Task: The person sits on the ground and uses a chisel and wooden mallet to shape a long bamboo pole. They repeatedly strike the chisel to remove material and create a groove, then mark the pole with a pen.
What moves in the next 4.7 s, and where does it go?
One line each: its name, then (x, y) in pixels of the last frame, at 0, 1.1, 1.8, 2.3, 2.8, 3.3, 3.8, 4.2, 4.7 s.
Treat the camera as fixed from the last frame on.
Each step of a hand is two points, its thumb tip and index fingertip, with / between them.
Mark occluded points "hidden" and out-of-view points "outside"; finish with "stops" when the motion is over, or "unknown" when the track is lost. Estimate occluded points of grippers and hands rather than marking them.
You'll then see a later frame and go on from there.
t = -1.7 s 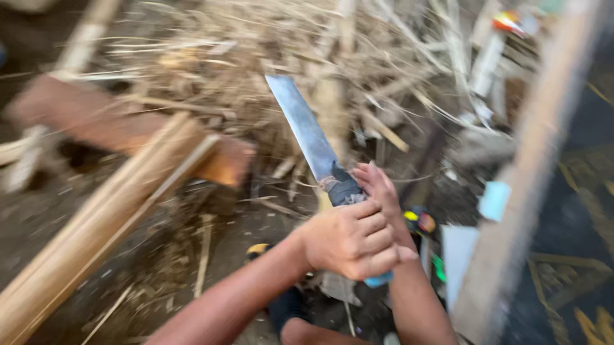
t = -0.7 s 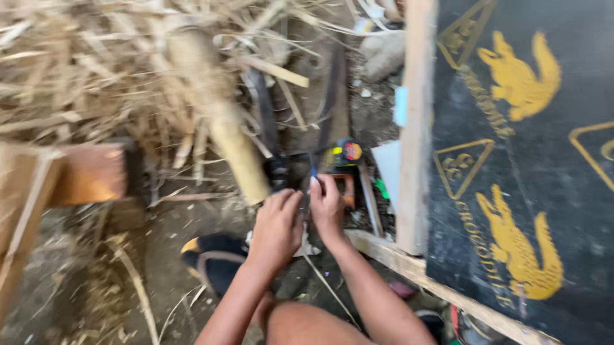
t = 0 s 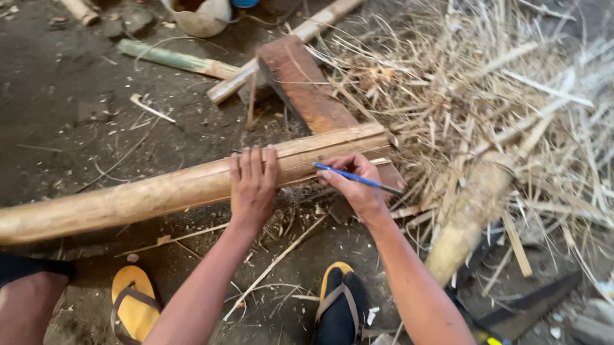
long bamboo pole: (192, 187) (211, 201) (207, 206) (208, 200) (210, 194) (207, 198) (209, 202) (209, 205) (205, 209)
blue pen: (358, 179) (364, 146) (356, 156) (363, 158) (359, 161) (373, 165) (364, 164) (361, 171) (366, 168)
left hand: (269, 180)/(265, 145) (301, 206)/(290, 158) (299, 209)/(287, 167) (299, 203)/(283, 173) (294, 194)/(285, 152) (295, 204)/(283, 172) (305, 205)/(286, 172) (303, 207)/(285, 172) (297, 214)/(285, 177)
right hand: (330, 170)/(333, 169) (335, 157)/(337, 157) (330, 158)/(331, 163) (333, 161)/(335, 165) (336, 151)/(336, 156) (339, 167)/(341, 169) (336, 162)/(335, 166) (336, 159)/(334, 164) (336, 167)/(339, 171)

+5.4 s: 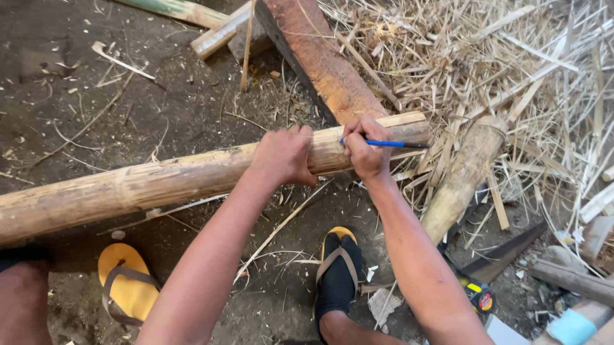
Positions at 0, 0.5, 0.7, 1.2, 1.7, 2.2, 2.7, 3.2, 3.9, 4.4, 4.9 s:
long bamboo pole: (211, 173) (207, 184) (210, 178) (208, 177) (204, 184) (207, 178) (209, 182) (207, 175) (206, 179) (207, 176) (205, 184)
blue pen: (385, 144) (390, 149) (388, 139) (383, 134) (392, 151) (383, 137) (398, 141) (387, 134) (389, 130) (380, 128) (388, 139)
right hand: (352, 139)/(352, 143) (353, 138)/(357, 137) (352, 141)/(353, 145) (351, 138)/(349, 144) (354, 137)/(359, 134) (349, 133)/(347, 139) (359, 137)/(363, 141) (350, 135)/(350, 140) (351, 130)/(355, 136) (347, 124)/(346, 131) (352, 132)/(352, 139)

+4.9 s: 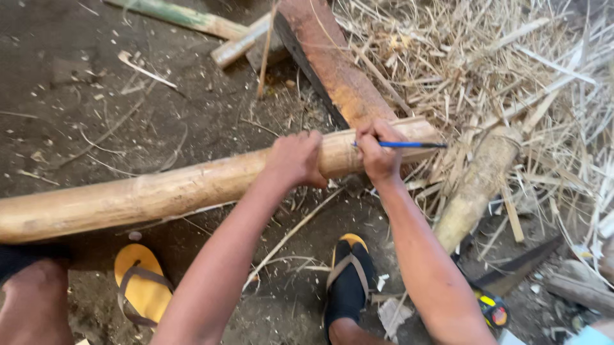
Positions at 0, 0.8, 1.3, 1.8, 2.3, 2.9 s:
long bamboo pole: (218, 182) (219, 176) (219, 171) (218, 164) (219, 165) (206, 173)
blue pen: (400, 145) (402, 142) (390, 139) (407, 126) (390, 135) (341, 166)
left hand: (323, 187)/(310, 146) (318, 181)/(307, 141) (317, 177)/(305, 139) (314, 172)/(304, 131) (314, 175)/(302, 134) (178, 143)/(158, 172)
right hand: (364, 136)/(364, 143) (367, 133)/(369, 140) (359, 125)/(358, 131) (364, 129)/(368, 135) (356, 129)/(355, 135) (347, 123)/(345, 115)

